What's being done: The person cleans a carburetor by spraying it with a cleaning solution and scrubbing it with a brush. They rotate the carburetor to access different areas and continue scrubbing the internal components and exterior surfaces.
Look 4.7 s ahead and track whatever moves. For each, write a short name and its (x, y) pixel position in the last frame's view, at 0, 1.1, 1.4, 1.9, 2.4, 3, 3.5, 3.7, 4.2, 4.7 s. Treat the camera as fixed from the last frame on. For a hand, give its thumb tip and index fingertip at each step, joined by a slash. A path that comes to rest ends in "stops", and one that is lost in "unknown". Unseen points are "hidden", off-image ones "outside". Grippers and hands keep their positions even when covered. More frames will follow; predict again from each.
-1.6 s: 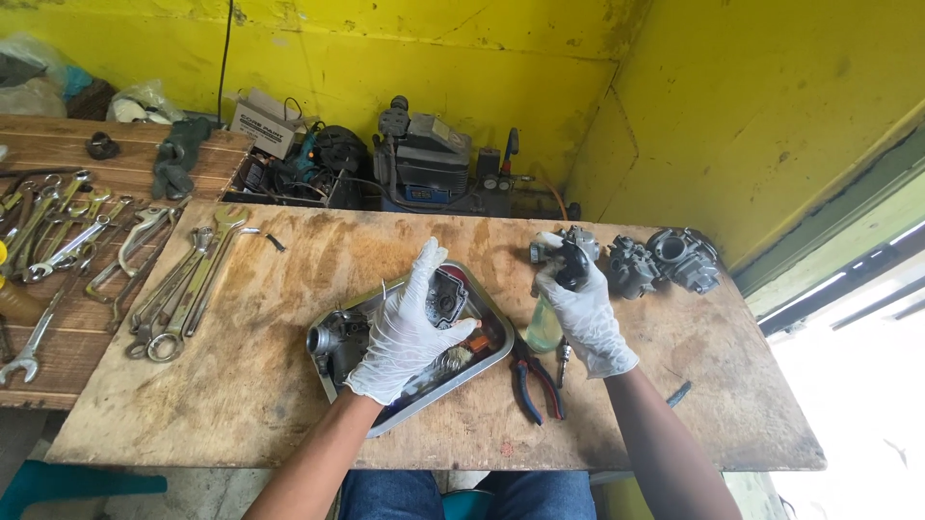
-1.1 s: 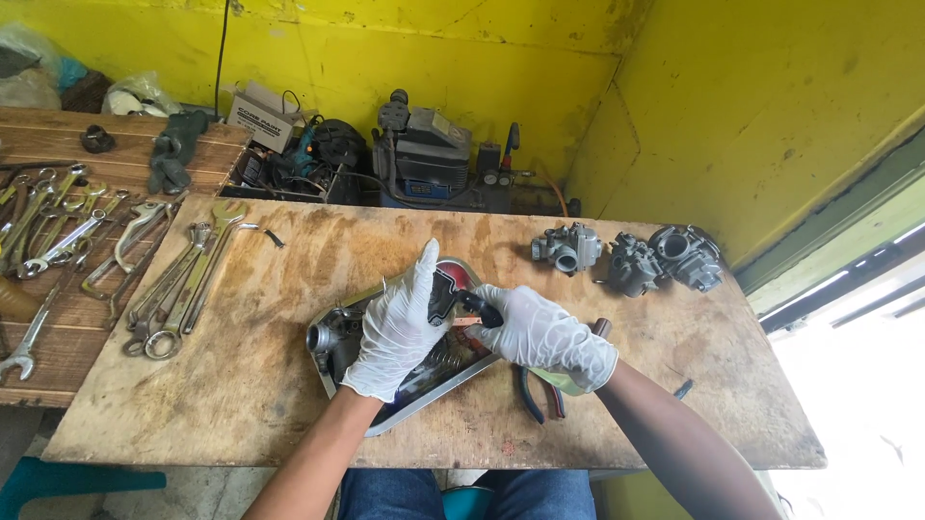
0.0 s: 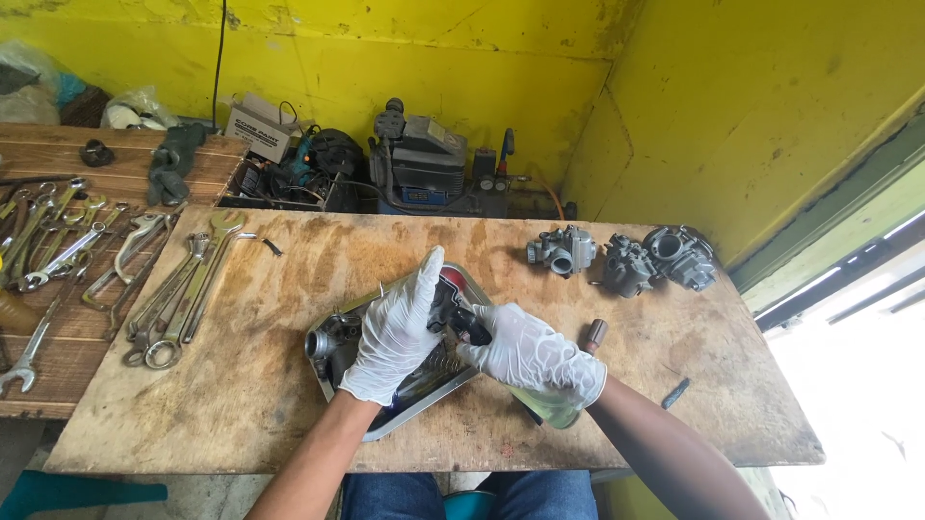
grey metal carburetor float bowl: (441, 305) (399, 287) (405, 287) (405, 285) (411, 281) stops
left hand: (451, 310)/(439, 252) (378, 260)/(404, 263) (383, 268)/(417, 264) (378, 261)/(413, 257) (388, 254)/(417, 256) (408, 272)/(414, 261) (432, 304)/(426, 274) (434, 303)/(427, 269) (424, 292)/(426, 271) (426, 301)/(421, 270)
right hand: (458, 351)/(469, 344) (454, 326)/(469, 325) (454, 327)/(469, 327) (442, 335)/(465, 335) (448, 337)/(468, 334) (444, 339)/(469, 336) (439, 341)/(467, 338) stops

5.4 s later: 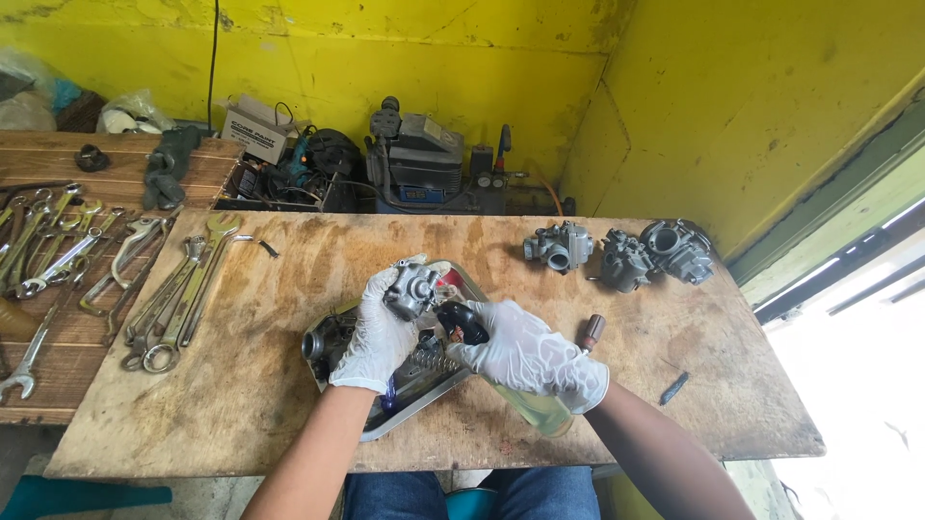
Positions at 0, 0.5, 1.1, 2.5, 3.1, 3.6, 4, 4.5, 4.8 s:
grey metal carburetor float bowl: (412, 290) (435, 305) (432, 298) (435, 305) (437, 309) (420, 305) (412, 295) (406, 291) (401, 285)
green spray bottle with black trigger head: (520, 381) (516, 382) (522, 387) (524, 382) (530, 382) (537, 397) (522, 404) (526, 391) (550, 311)
left hand: (398, 263)/(410, 258) (437, 289)/(432, 276) (421, 265)/(427, 281) (426, 265)/(438, 294) (425, 279)/(426, 282) (404, 268)/(421, 280) (395, 265)/(422, 264) (385, 263)/(416, 259) (375, 263)/(415, 252)
right hand: (443, 355)/(461, 346) (440, 349)/(455, 344) (446, 356)/(459, 352) (455, 333)/(468, 336) (461, 329)/(467, 329) (470, 354)/(479, 356) (440, 361)/(453, 358) (465, 347)/(465, 323) (534, 266)/(546, 224)

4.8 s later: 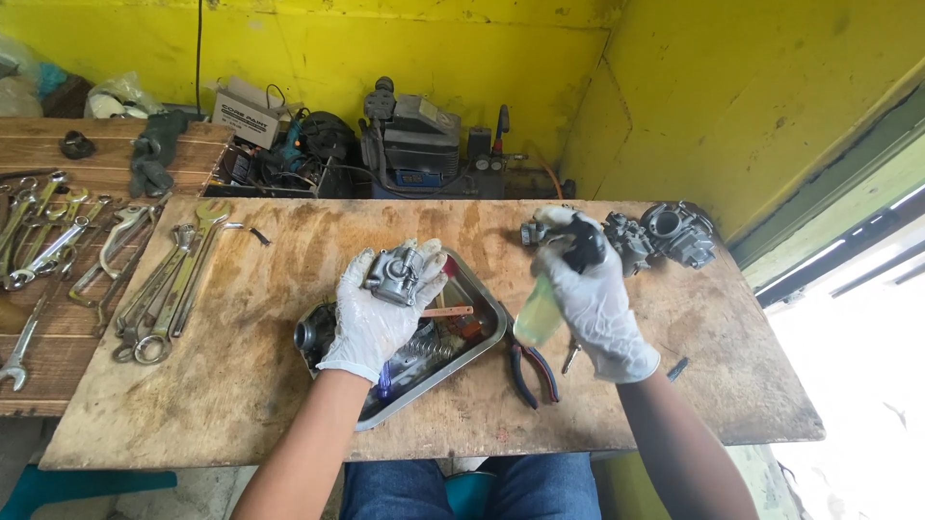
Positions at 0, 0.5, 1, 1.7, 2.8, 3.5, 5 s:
grey metal carburetor float bowl: (395, 274) (359, 258) (358, 247) (360, 249) (356, 257) (354, 255) (384, 265)
green spray bottle with black trigger head: (548, 299) (550, 280) stops
wooden paintbrush with red tip: (441, 299) (441, 299) (441, 299) (441, 299) (456, 267) (431, 315) (432, 309)
left hand: (367, 252)/(409, 240) (319, 241)/(367, 226) (311, 232)/(363, 215) (308, 232)/(364, 214) (320, 241)/(364, 221) (321, 245)/(369, 219) (361, 244)/(385, 237)
right hand: (530, 255)/(542, 210) (550, 232)/(569, 197) (550, 236)/(590, 189) (465, 305)/(468, 304) (438, 270)/(446, 269) (425, 324)/(429, 317) (425, 307)/(427, 291)

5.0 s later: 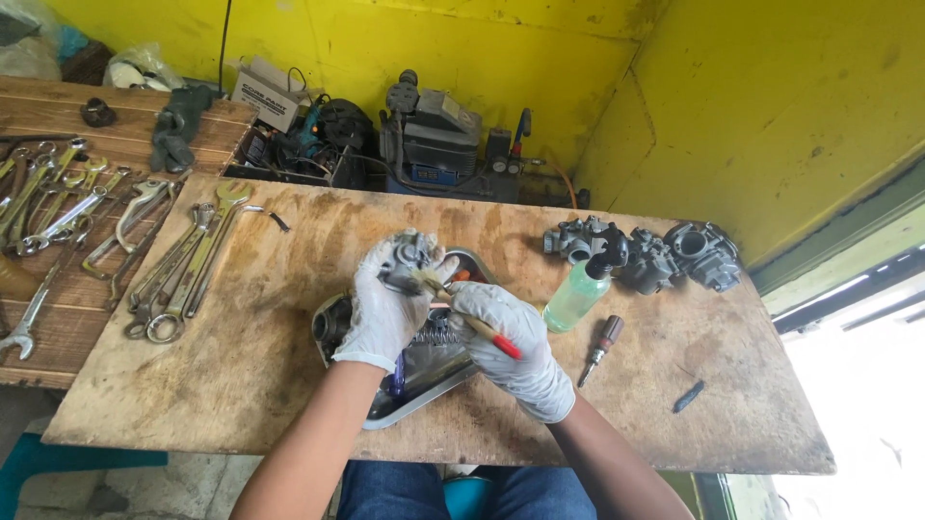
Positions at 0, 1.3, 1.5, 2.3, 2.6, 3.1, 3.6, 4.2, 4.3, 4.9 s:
grey metal carburetor float bowl: (409, 261) (423, 270) (424, 273) (441, 282) (446, 286) (452, 299) (448, 293) (448, 293) (448, 290) (458, 285)
wooden paintbrush with red tip: (465, 313) (497, 301) (498, 306) (523, 275) (518, 283) (516, 283) (514, 301) (494, 333) (485, 344) (512, 319)
left hand: (388, 238)/(413, 233) (407, 248)/(415, 237) (397, 251)/(415, 239) (431, 274)/(449, 261) (431, 274)/(460, 257) (441, 261)/(476, 265) (438, 257)/(469, 265) (434, 259)/(468, 270) (433, 255)/(468, 267) (450, 266)/(472, 270)
right hand: (455, 310)/(460, 294) (461, 284)/(473, 276) (459, 289)/(472, 282) (479, 276)/(485, 273) (472, 270)/(478, 267) (482, 280)/(484, 279) (479, 299)/(481, 300) (469, 321)/(472, 317) (460, 338)/(461, 335) (464, 311)/(470, 311)

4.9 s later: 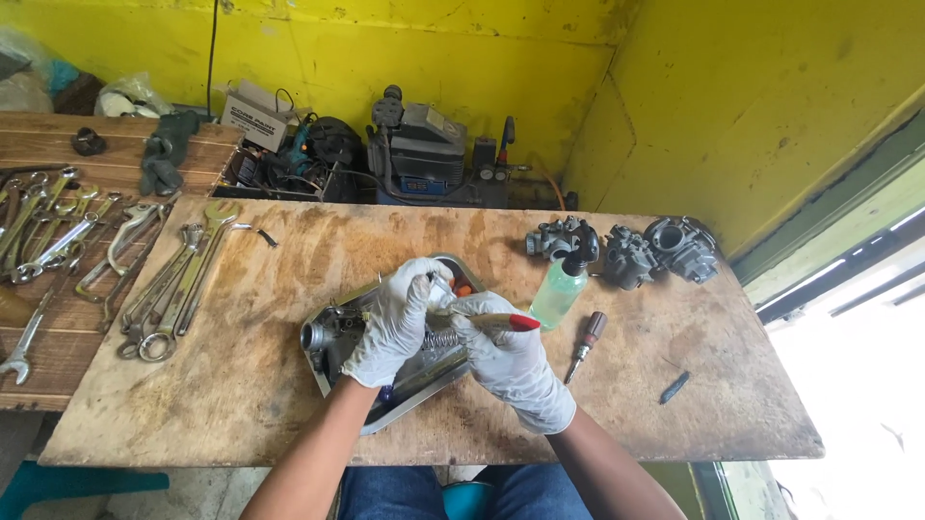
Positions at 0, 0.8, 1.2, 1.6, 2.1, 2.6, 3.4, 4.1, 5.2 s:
grey metal carburetor float bowl: (437, 290) (424, 280) (417, 275) (413, 285) (411, 286) (418, 287) (421, 276) (438, 276) (444, 292)
wooden paintbrush with red tip: (487, 319) (477, 343) (499, 313) (484, 334) (493, 327) (499, 332) (469, 353) (483, 359) (520, 327)
left hand: (426, 272)/(451, 276) (405, 231)/(422, 255) (388, 232)/(444, 234) (359, 262)/(429, 249) (381, 252)/(428, 253) (388, 248)/(435, 253) (394, 239)/(416, 260) (427, 237)/(457, 262) (419, 265)/(451, 267)
right hand: (441, 315)/(447, 314) (483, 311)/(485, 309) (469, 296)/(478, 290) (453, 312)/(453, 300) (471, 297)/(473, 299) (474, 315)/(471, 307) (460, 323)/(457, 322) (464, 334)/(465, 328) (484, 303)/(488, 302)

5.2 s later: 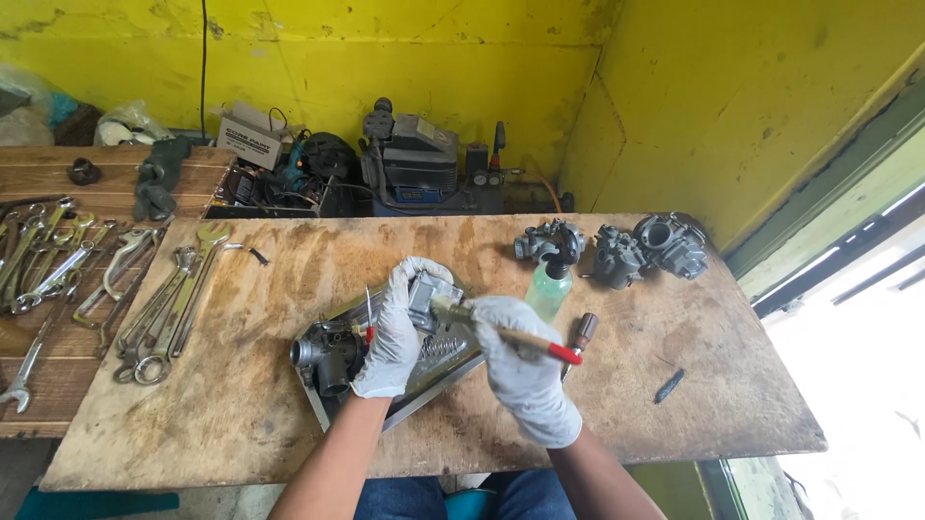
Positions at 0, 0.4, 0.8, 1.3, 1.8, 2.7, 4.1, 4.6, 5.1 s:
grey metal carburetor float bowl: (432, 300) (431, 317) (428, 324) (420, 323) (405, 309) (399, 327) (420, 329) (421, 314) (415, 292)
wooden paintbrush with red tip: (506, 332) (504, 302) (528, 295) (505, 310) (491, 298) (497, 315) (505, 287) (520, 305) (469, 350)
left hand: (406, 275)/(439, 275) (415, 268)/(441, 277) (414, 285)/(433, 290) (407, 292)/(429, 299) (392, 270)/(427, 286) (395, 286)/(434, 290) (422, 297)/(451, 290) (419, 280)/(441, 271) (396, 269)/(417, 268)
right hand: (468, 310)/(473, 308) (465, 294)/(468, 291) (493, 284)/(498, 274) (473, 309)/(477, 298) (444, 308)/(446, 303) (449, 315)/(456, 302) (456, 299)/(462, 302) (478, 300)/(482, 289) (459, 338)/(488, 335)

